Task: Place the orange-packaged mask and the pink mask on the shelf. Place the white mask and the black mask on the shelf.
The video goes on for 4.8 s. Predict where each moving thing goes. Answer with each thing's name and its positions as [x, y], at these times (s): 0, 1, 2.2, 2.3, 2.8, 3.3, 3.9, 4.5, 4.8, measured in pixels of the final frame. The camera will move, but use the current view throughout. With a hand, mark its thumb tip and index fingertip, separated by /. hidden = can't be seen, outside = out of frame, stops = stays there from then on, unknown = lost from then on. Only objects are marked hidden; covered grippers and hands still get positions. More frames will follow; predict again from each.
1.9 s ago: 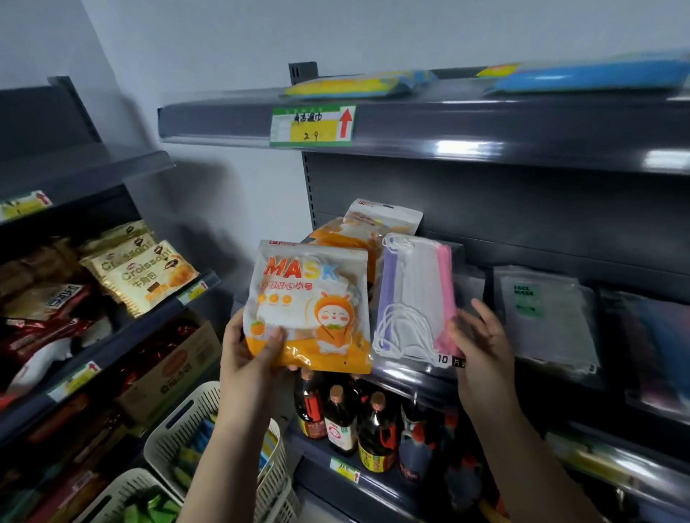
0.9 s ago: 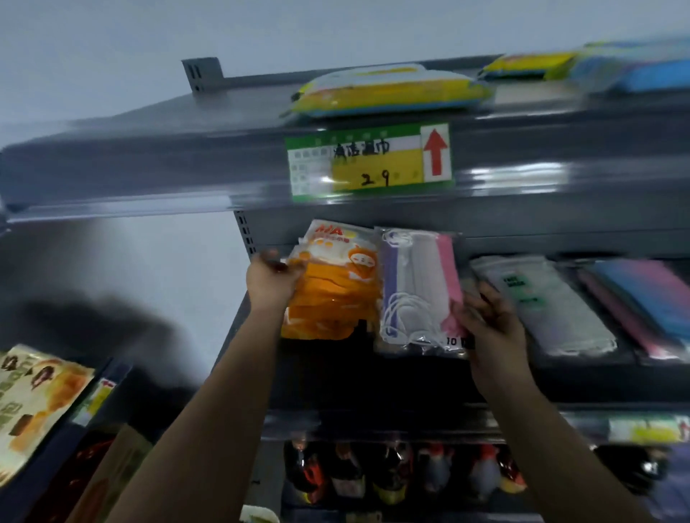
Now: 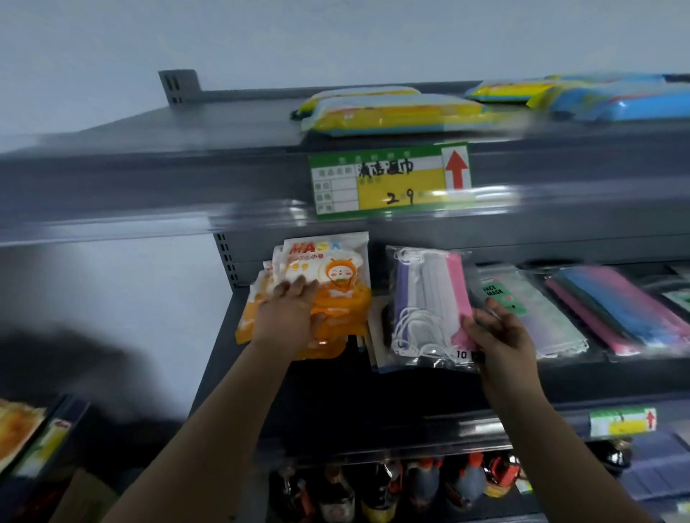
orange cartoon mask pack: [327, 280] [360, 292] stops
pink, white and purple mask pack: [431, 307] [417, 321] [525, 317] [554, 325] [648, 321] [643, 292] [635, 292] [655, 297] [655, 297]
white face mask pack with green label: [679, 300] [679, 300] [679, 300] [679, 300] [679, 300] [679, 300] [679, 300] [687, 326] [673, 325]
left hand: [324, 308]/[316, 273] [270, 292]/[245, 296] [494, 340]/[468, 323] [535, 361]/[507, 335] [642, 355]/[605, 318] [638, 324]/[595, 296] [627, 324]/[588, 307] outside outside
right hand: [462, 323]/[479, 298] [441, 334]/[456, 315] [561, 337]/[578, 311] [592, 344]/[607, 317] outside [684, 317]/outside outside/[680, 288] outside outside

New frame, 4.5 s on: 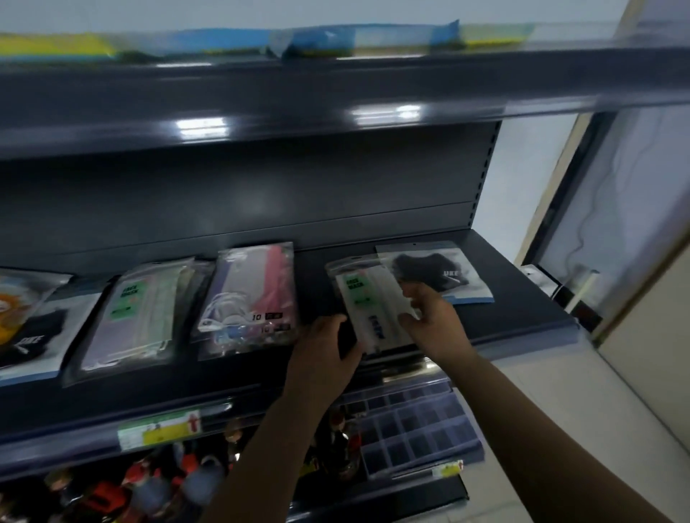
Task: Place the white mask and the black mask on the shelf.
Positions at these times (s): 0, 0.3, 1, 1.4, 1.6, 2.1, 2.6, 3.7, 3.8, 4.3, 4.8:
orange cartoon mask pack: [15, 305] [15, 305] [15, 305] [15, 305] [15, 305] [15, 305] [15, 305] [15, 305] [15, 305] [15, 305] outside
white face mask pack with green label: [373, 305] [376, 302] [377, 285] [378, 276] [374, 272] [285, 327] [66, 496] [78, 327] [93, 317] stops
black UKE mask pack: [433, 272] [433, 272] [436, 271] [437, 267] [436, 265] [385, 258] [251, 331] [177, 258] [165, 259] [100, 270] [53, 317]
left hand: [362, 338]/[346, 311] [386, 323]/[362, 306] [384, 302]/[347, 277] [384, 296]/[353, 279] [382, 294]/[362, 279] [295, 382]/[271, 360] outside [42, 363]/[35, 339] [58, 346]/[53, 330] outside outside
right hand: [400, 316]/[400, 288] [429, 300]/[439, 279] [447, 288]/[464, 259] [459, 276]/[463, 265] [464, 272]/[461, 263] [438, 272]/[432, 248] [314, 353]/[314, 318] [203, 316]/[210, 286] [190, 311]/[195, 278] [118, 283]/[130, 260] [55, 328]/[73, 303]

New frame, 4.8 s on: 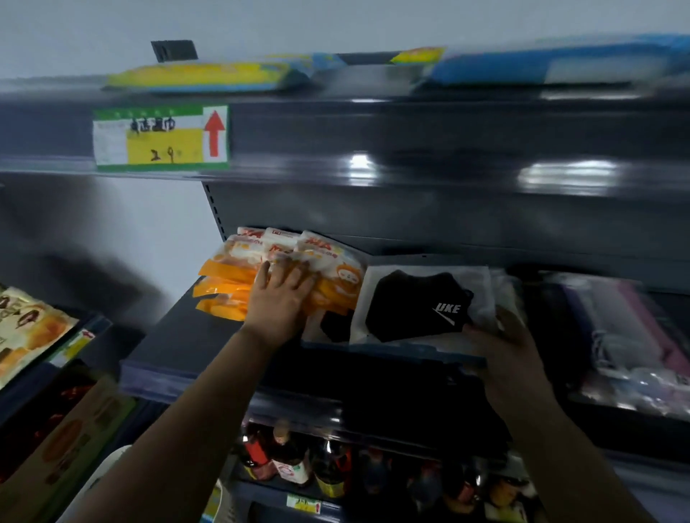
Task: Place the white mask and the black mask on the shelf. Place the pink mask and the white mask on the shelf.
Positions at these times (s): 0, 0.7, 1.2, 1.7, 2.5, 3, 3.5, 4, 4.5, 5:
pink, white and purple mask pack: [623, 336] [623, 336] [623, 336] [623, 336] [605, 324] [596, 326] [687, 327] outside outside outside
black UKE mask pack: [423, 307] [401, 332] [360, 315] [338, 315] stops
left hand: [307, 317]/[311, 276] [309, 274]/[319, 248] [317, 299]/[324, 259] [471, 333]/[475, 289] [641, 360]/[603, 320] [618, 339]/[585, 315] outside/[683, 299] outside outside outside
right hand: [459, 327]/[469, 305] [425, 349]/[429, 336] [389, 320]/[414, 292] [526, 383]/[533, 356] [670, 369]/[678, 345] [656, 359]/[642, 352] outside outside outside outside

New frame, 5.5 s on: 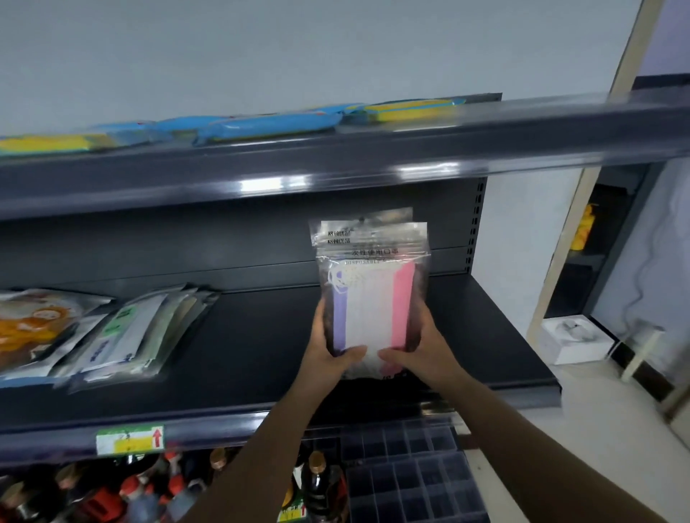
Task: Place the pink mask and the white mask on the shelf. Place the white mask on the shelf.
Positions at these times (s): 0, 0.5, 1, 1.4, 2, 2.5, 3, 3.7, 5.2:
pink, white and purple mask pack: [373, 304] [381, 292] [390, 311] [387, 312] [407, 306] stops
white face mask pack with green label: [124, 334] [124, 334] [124, 334] [124, 334] [124, 334] [127, 329] [143, 327] [207, 296] [264, 312]
left hand: [371, 350]/[333, 294] [374, 330]/[348, 285] [384, 314]/[370, 321] [356, 305]/[336, 282] [148, 354]/[133, 328] [110, 355]/[112, 340] [127, 353]/[129, 333] [186, 329]/[157, 282] [243, 340]/[237, 322]
right hand: [378, 359]/[402, 291] [387, 340]/[407, 300] [397, 322]/[407, 324] [381, 298]/[389, 270] [177, 350]/[189, 315] [132, 346]/[171, 319] [130, 343]/[179, 327] [216, 336]/[247, 278] [255, 344]/[290, 319]

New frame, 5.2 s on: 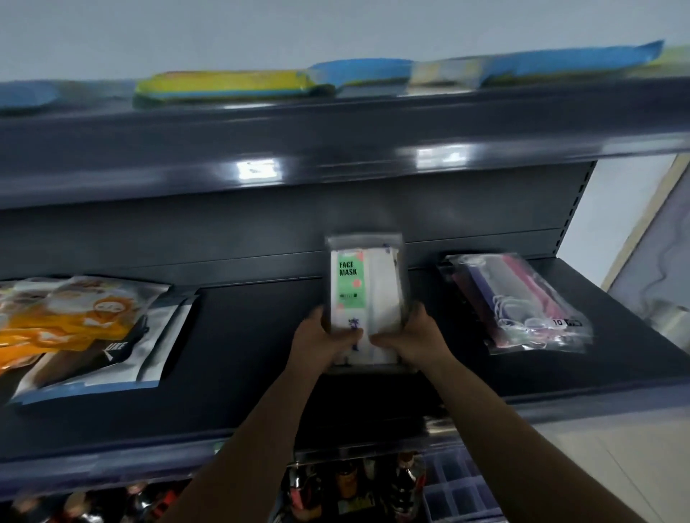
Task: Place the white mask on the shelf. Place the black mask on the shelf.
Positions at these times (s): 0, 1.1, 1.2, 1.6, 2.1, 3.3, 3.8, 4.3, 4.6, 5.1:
white face mask pack with green label: [365, 302] [384, 310] stops
black UKE mask pack: [97, 358] [97, 358] [97, 358] [123, 352] [135, 338] [223, 326] [236, 332] [257, 354] [239, 337] [229, 318]
left hand: [358, 335]/[341, 314] [149, 383]/[112, 355] [115, 389]/[81, 363] [55, 384]/[31, 363] [51, 381]/[48, 362] [158, 340]/[172, 315] [153, 355]/[190, 327] [203, 351]/[186, 335] [189, 348]/[178, 314] [180, 331]/[156, 283]
right hand: [373, 339]/[400, 309] [194, 370]/[211, 322] [165, 374]/[188, 329] [115, 353]/[164, 326] [113, 338]/[172, 336] [245, 359]/[243, 320] [259, 383]/[245, 364] [256, 354]/[312, 334] [245, 356]/[270, 322] [233, 337]/[263, 281]

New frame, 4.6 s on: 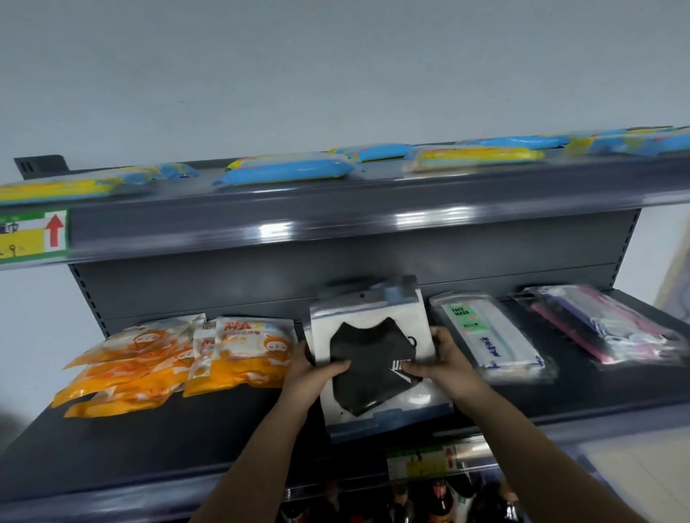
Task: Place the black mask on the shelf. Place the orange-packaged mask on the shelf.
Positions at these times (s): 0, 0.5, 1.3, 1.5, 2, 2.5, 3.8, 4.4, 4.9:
orange cartoon mask pack: [252, 352] [252, 352] [252, 352] [252, 352] [252, 352] [252, 352] [240, 346] [166, 328] [145, 341]
black UKE mask pack: [374, 359] [368, 342] [364, 331] [361, 331] [358, 349] [368, 352] stops
left hand: [350, 366]/[329, 337] [346, 350]/[316, 310] [347, 365]/[318, 320] [347, 375]/[320, 329] [345, 363]/[315, 329] [274, 373]/[265, 339] [200, 367]/[195, 359] [108, 339]/[102, 325] [93, 345]/[87, 339]
right hand: [398, 372]/[415, 341] [387, 355]/[410, 305] [385, 373]/[407, 320] [386, 378]/[407, 327] [369, 364]/[387, 321] [294, 367]/[304, 334] [246, 348]/[267, 337] [174, 338]/[204, 312] [151, 331]/[180, 322]

